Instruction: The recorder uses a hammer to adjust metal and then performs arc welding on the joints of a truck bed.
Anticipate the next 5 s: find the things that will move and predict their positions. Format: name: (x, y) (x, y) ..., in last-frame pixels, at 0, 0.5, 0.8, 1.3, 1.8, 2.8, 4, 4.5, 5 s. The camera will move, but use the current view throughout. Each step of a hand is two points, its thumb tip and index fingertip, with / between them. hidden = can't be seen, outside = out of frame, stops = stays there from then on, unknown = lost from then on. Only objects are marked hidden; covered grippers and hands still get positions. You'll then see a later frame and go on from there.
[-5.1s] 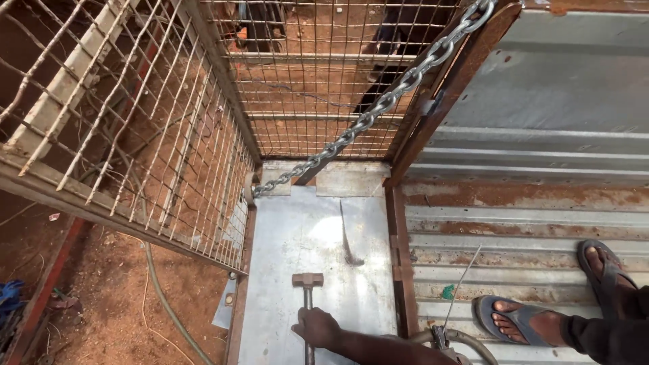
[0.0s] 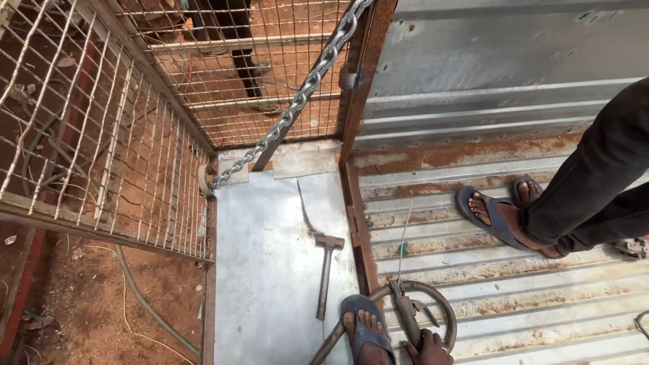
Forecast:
welding electrode holder with rod: (408, 314) (432, 284) (463, 246) (446, 240) (445, 223) (429, 204) stops

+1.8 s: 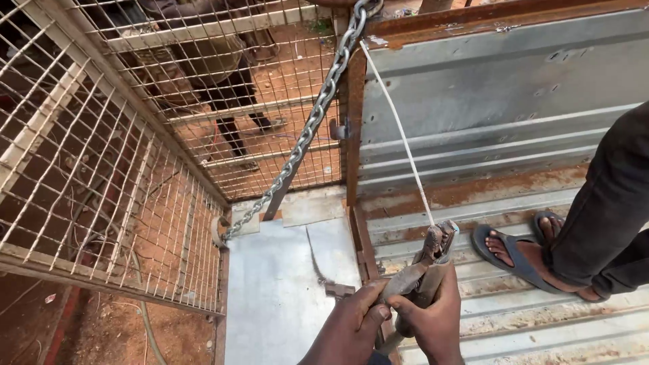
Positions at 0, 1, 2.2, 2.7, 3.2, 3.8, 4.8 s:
welding electrode holder with rod: (426, 272) (411, 253) stops
left hand: (388, 307)/(394, 286) (391, 286)/(373, 254) stops
right hand: (391, 298)/(419, 266) (371, 267)/(405, 253) stops

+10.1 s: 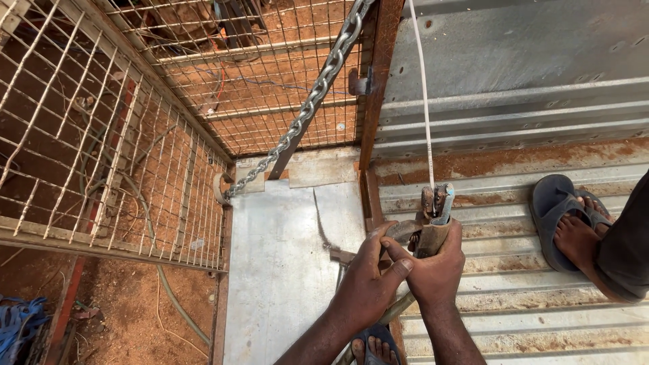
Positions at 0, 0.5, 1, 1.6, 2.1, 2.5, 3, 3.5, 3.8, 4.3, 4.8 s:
welding electrode holder with rod: (433, 229) (435, 230) (434, 228) (434, 227) (434, 228) (434, 227) (453, 257) (452, 226) (450, 230) (447, 225) (448, 223)
left hand: (407, 260)/(388, 226) (408, 262)/(389, 227) (407, 261)/(387, 226) (407, 260)/(387, 226) (407, 261)/(387, 227) (410, 259)/(388, 225) (330, 294)/(323, 242) (372, 256)/(365, 221) (437, 253)/(427, 219) (435, 244)/(423, 218) (436, 242)/(424, 217)
right hand: (386, 239)/(426, 227) (388, 241)/(428, 225) (387, 241)/(427, 227) (386, 239)/(425, 226) (388, 238)/(426, 226) (388, 240)/(427, 226) (412, 265)/(446, 243) (412, 236)/(444, 210) (408, 243)/(438, 223) stops

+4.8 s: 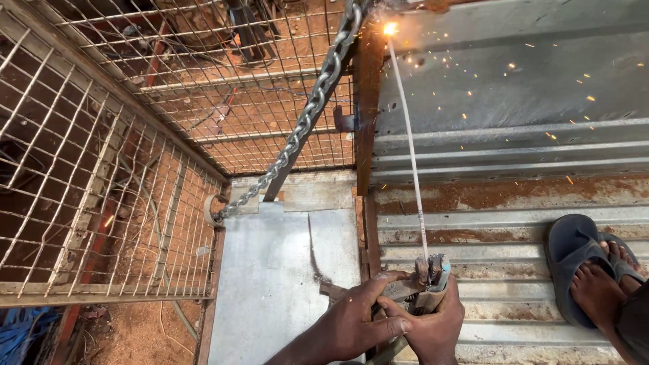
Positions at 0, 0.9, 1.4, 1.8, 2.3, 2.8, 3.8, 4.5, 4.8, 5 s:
left hand: (404, 320)/(401, 278) (403, 319)/(395, 279) (410, 327)/(406, 284) (403, 317)/(395, 280) (403, 317)/(393, 277) (402, 316)/(391, 277) (401, 315)/(397, 275) (399, 307)/(395, 272) (401, 309)/(396, 270) (406, 313)/(399, 272)
right hand: (382, 298)/(418, 276) (381, 296)/(417, 273) (385, 304)/(424, 280) (383, 297)/(419, 274) (382, 295)/(417, 273) (381, 295)/(418, 272) (380, 290)/(416, 270) stops

